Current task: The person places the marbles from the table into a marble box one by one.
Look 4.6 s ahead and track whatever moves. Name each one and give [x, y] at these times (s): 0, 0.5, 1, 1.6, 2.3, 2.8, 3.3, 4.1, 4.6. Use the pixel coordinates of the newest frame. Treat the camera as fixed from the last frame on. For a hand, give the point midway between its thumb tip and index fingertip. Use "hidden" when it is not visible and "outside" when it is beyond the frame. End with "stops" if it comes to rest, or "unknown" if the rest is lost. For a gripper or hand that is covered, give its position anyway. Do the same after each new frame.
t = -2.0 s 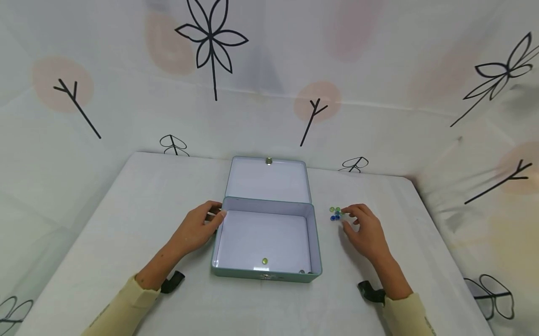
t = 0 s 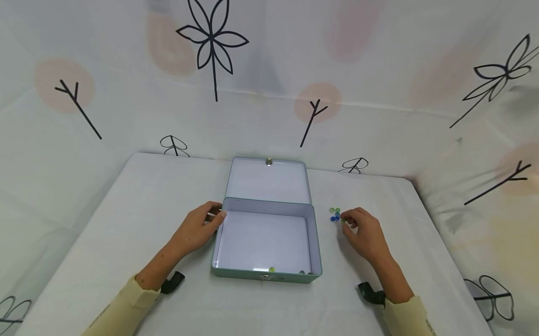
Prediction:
green glass marble: [342, 219] [337, 218] [328, 221] [321, 226] [315, 227] [275, 268] stops
right hand: [351, 222] [344, 222] [337, 225] [328, 228] [323, 231] [324, 231] [330, 226] [339, 220] [345, 214]

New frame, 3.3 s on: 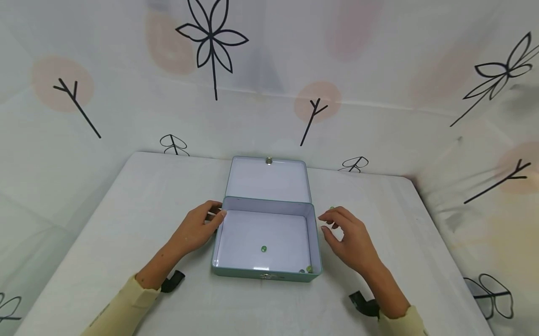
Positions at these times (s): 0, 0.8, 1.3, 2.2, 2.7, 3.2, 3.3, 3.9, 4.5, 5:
green glass marble: [338, 209] [338, 209] [338, 209] [338, 209] [339, 210] [341, 213] [342, 213] [338, 212] [331, 213] [321, 218]
right hand: [330, 225] [339, 219] [345, 213] [348, 211] [350, 213] [351, 214] [351, 215] [347, 213] [339, 214] [329, 219]

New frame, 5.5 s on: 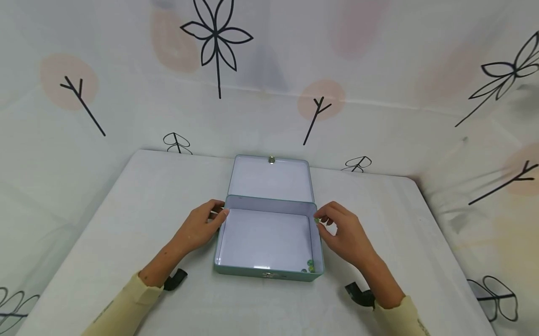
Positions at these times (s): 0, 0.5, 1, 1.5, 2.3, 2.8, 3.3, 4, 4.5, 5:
green glass marble: [317, 220] [298, 237] [298, 237] [298, 237] [298, 237] [298, 237] hidden hidden hidden hidden
dark blue glass marble: [340, 218] [340, 218] [340, 218] [340, 218] [340, 218] [340, 217] [342, 218] [339, 215] [334, 215] [325, 219]
right hand: [325, 224] [324, 223] [335, 217] [342, 214] [349, 217] [350, 220] [350, 221] [348, 218] [340, 217] [332, 221]

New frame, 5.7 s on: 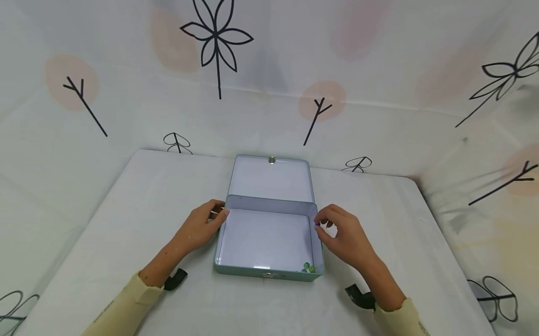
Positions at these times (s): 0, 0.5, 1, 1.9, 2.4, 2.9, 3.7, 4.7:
dark blue glass marble: [318, 224] [294, 245] [294, 245] hidden hidden hidden hidden hidden
right hand: [324, 227] [328, 223] [335, 218] [344, 214] [348, 217] [350, 218] [352, 220] [345, 216]

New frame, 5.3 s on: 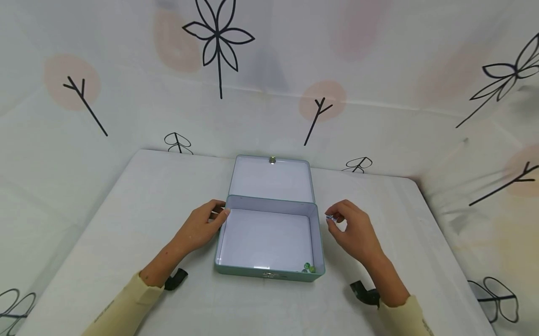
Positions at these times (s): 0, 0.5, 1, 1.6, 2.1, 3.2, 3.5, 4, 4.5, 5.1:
light blue glass marble: [328, 218] [321, 221] [317, 222] [293, 244] [293, 244] [293, 244] [293, 244] hidden hidden hidden
right hand: [336, 219] [329, 223] [325, 225] [326, 223] [333, 220] [343, 217] [344, 219] [344, 223] [343, 222] [337, 220]

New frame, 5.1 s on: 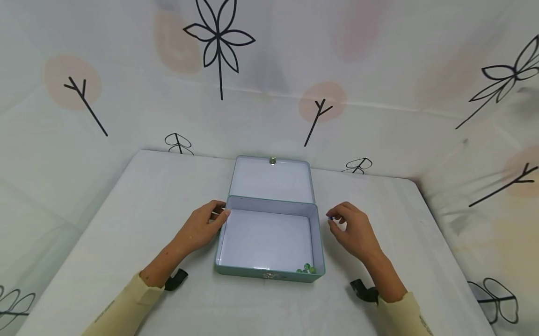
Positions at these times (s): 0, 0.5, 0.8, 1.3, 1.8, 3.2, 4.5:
dark blue glass marble: [330, 218] [325, 220] [323, 221] [319, 223] [306, 248] stops
right hand: [337, 220] [332, 222] [329, 223] [325, 226] [324, 226] [342, 213] [347, 222]

